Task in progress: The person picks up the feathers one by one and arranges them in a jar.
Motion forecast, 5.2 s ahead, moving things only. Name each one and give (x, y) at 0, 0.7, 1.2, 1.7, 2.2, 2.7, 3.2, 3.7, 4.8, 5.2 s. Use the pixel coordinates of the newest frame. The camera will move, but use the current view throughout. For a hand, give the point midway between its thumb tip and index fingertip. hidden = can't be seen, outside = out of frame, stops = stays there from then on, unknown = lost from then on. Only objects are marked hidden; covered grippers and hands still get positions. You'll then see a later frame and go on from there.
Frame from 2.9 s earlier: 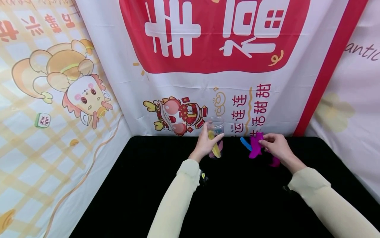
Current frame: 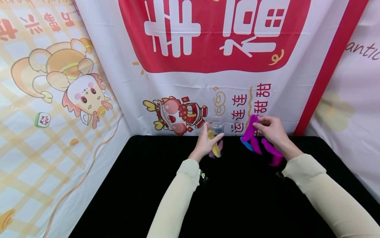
magenta feather: (250, 128) (248, 126) (246, 123) (244, 119) (241, 118) (237, 116) (232, 112) (229, 112) (226, 112) (224, 114)
right hand: (251, 123) (249, 119) (246, 116) (245, 113) (242, 112) (237, 109) (234, 107) (231, 107) (227, 107) (225, 110)

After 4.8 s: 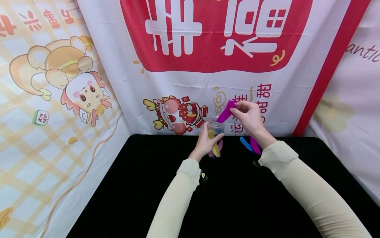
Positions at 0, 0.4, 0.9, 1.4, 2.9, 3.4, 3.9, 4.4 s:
magenta feather: (226, 112) (224, 114) (223, 115) (221, 117) (217, 123) (216, 128) (217, 149) (217, 149)
right hand: (228, 108) (225, 110) (224, 111) (221, 112) (214, 117) (213, 120) (214, 121) (218, 121)

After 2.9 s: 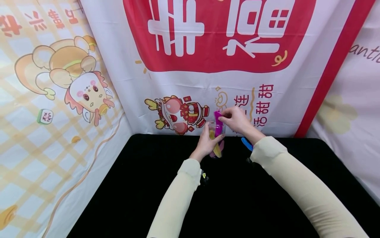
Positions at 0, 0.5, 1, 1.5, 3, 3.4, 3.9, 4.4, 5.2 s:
magenta feather: (218, 124) (218, 128) (219, 149) stops
right hand: (216, 117) (215, 120) (216, 121) (219, 121) (237, 127) (245, 129) (253, 132) (260, 135) (270, 142)

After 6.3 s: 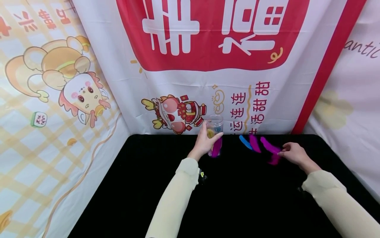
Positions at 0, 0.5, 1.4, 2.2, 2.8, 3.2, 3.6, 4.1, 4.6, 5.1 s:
magenta feather: (270, 147) (272, 147) (270, 148) (266, 150) (263, 148) (260, 145) (256, 142) (252, 139) (249, 134) (248, 132)
right hand: (278, 150) (277, 154) (277, 157) (273, 149) (268, 143) (263, 141) (260, 138) (255, 133) (253, 127) (250, 122)

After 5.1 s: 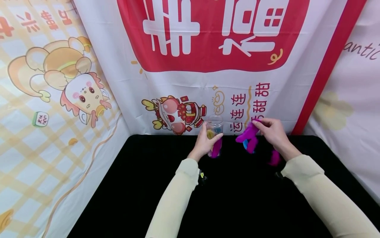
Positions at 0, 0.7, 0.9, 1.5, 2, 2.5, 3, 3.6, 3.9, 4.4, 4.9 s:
magenta feather: (248, 132) (242, 125) (240, 121) (236, 112) (226, 109) (220, 115) (218, 120) (216, 124) (216, 127) stops
right hand: (250, 122) (241, 113) (239, 109) (235, 101) (225, 98) (217, 105) (214, 109) (211, 113) (209, 118) (207, 120) (210, 120)

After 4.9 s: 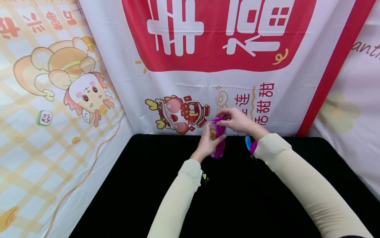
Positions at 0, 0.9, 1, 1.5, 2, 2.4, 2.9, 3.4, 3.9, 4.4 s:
magenta feather: (220, 130) (218, 123) (218, 124) (218, 124) (217, 124) (218, 128) (218, 126) (217, 127) (218, 135) (220, 146)

